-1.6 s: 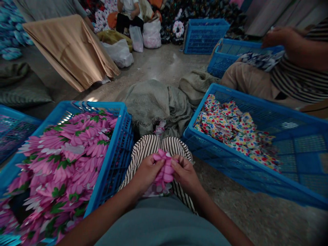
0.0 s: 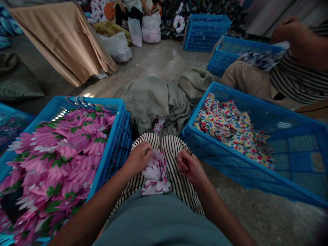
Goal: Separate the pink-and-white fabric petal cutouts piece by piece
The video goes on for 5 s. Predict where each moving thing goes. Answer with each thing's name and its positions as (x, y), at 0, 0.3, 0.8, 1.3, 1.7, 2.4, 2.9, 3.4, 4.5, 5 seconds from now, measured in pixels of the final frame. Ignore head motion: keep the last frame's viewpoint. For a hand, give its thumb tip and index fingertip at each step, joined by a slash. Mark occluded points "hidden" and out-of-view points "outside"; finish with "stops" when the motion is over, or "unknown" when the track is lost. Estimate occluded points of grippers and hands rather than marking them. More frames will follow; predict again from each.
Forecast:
pink-and-white fabric petal piece: (153, 168) (155, 170) (160, 170) (162, 166) (164, 172) (165, 174) (166, 174) (164, 167) (164, 160) (157, 165)
left hand: (153, 151)/(153, 155) (163, 152)/(160, 154) (164, 162)/(163, 160) (163, 155)/(165, 152) (166, 160)/(169, 157) (166, 162)/(168, 160) (167, 162)/(169, 160) (165, 157)/(168, 153) (164, 157)/(166, 157) (150, 149)/(160, 160)
right hand: (182, 151)/(183, 158) (164, 162)/(164, 159) (166, 161)/(168, 164) (185, 150)/(176, 155) (180, 155)/(171, 156) (179, 157)/(172, 158) (185, 152)/(178, 153) (172, 163)/(171, 162) (164, 163)/(162, 162) (165, 158)/(164, 170)

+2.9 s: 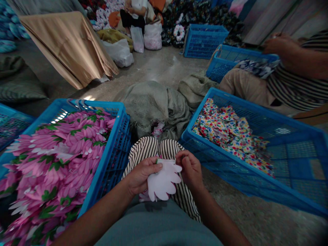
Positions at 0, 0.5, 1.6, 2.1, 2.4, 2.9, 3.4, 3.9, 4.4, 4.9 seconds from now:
pink-and-white fabric petal piece: (163, 179) (162, 172) (162, 165) (155, 170) (100, 135) hidden hidden hidden hidden hidden
pink-and-white fabric petal piece: hidden hidden hidden hidden hidden (155, 175) (160, 160) (155, 162) stops
small thread snips with pink loop: hidden hidden hidden hidden (172, 176) (182, 169) (181, 166) (179, 163) hidden hidden
left hand: (164, 166)/(167, 164) (163, 162)/(166, 157) (162, 161)/(165, 162) (148, 153)/(158, 165) (83, 134)/(104, 133) (157, 173)/(165, 167) (154, 154)/(153, 158) (160, 161)/(161, 157) (157, 159)/(159, 158) (158, 160)/(160, 161)
right hand: (183, 157)/(176, 158) (170, 168)/(169, 167) (162, 167)/(160, 166) (163, 163)/(162, 175) (167, 162)/(168, 169) (180, 157)/(180, 164) (169, 163)/(166, 161) (171, 161)/(172, 165) (173, 165)/(166, 169) (180, 157)/(171, 160)

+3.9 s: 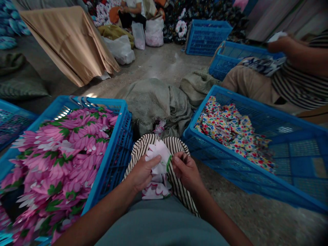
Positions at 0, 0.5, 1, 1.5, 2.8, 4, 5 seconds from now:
pink-and-white fabric petal piece: (159, 159) (161, 160) (161, 159) (165, 173) (166, 159) (162, 159) (128, 144)
small thread snips with pink loop: (183, 159) hidden hidden hidden hidden hidden (172, 170)
left hand: (164, 157)/(165, 153) (161, 156)/(162, 154) (162, 156)/(164, 157) (169, 166)/(161, 178) (169, 170)/(169, 166) (165, 158)/(164, 158) (118, 135)/(130, 133)
right hand: (175, 157)/(175, 161) (177, 161)/(170, 164) (184, 154)/(175, 156) (180, 159)/(174, 169) (166, 157)/(168, 161) (166, 157)/(167, 161) (172, 158)/(170, 165)

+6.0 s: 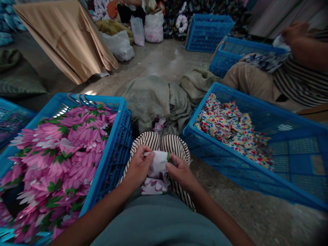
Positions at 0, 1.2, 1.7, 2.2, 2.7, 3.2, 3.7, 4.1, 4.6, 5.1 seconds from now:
pink-and-white fabric petal piece: (158, 163) (162, 160) (163, 160) (163, 160) (164, 161) (163, 160) (158, 158) (170, 158) (164, 159) (162, 159)
left hand: (153, 153)/(151, 154) (158, 151)/(156, 148) (159, 152)/(159, 149) (158, 151)/(158, 149) (158, 152)/(157, 149) (157, 152)/(157, 149) (152, 147)/(156, 149) (162, 154)/(156, 146) (159, 151)/(161, 153) (157, 150)/(158, 151)
right hand: (168, 161)/(165, 161) (184, 156)/(175, 159) (178, 156)/(172, 160) (177, 155)/(172, 159) (178, 155)/(175, 162) (188, 149)/(180, 153) (168, 160)/(166, 154) (169, 151)/(170, 151) (172, 156)/(172, 159) (172, 158)/(174, 161)

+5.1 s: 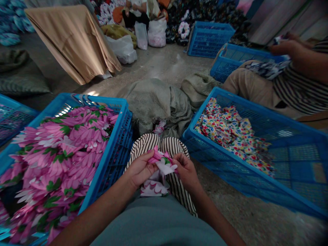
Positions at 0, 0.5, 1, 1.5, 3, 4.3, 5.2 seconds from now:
pink-and-white fabric petal piece: hidden hidden hidden (154, 170) (160, 173) (150, 171) (156, 178)
small thread snips with pink loop: hidden hidden (173, 165) (185, 169) (184, 159) hidden hidden
left hand: (157, 152)/(158, 153) (156, 156)/(157, 158) (157, 153)/(162, 157) (90, 128)/(92, 132) (166, 162)/(164, 165) (156, 155)/(157, 160) (158, 157)/(160, 164)
right hand: (172, 160)/(174, 164) (170, 160)/(173, 165) (168, 162)/(169, 170) (184, 155)/(185, 159) (175, 157)/(175, 164) (176, 164)/(168, 166) (166, 165)/(161, 160)

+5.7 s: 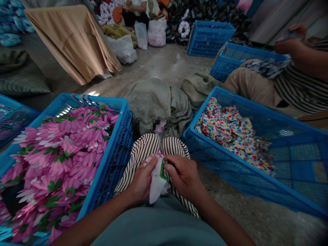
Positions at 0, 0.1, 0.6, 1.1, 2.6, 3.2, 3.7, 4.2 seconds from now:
pink-and-white fabric petal piece: (157, 178) (157, 179) (161, 173) (162, 173) (156, 152) hidden hidden hidden
pink-and-white fabric petal piece: hidden hidden hidden hidden hidden (155, 167) (162, 168) (159, 168)
left hand: (160, 156)/(159, 158) (160, 157)/(158, 159) (161, 166)/(160, 165) (165, 169)/(166, 162) (146, 142)/(155, 144) (150, 166)/(146, 166) (156, 157)/(153, 165) (157, 172)/(160, 160)
right hand: (165, 166)/(160, 162) (165, 166)/(160, 165) (170, 166)/(173, 171) (169, 163)/(170, 167) (161, 161)/(163, 169) (179, 151)/(180, 157) (174, 154)/(171, 160) (173, 158)/(175, 166)

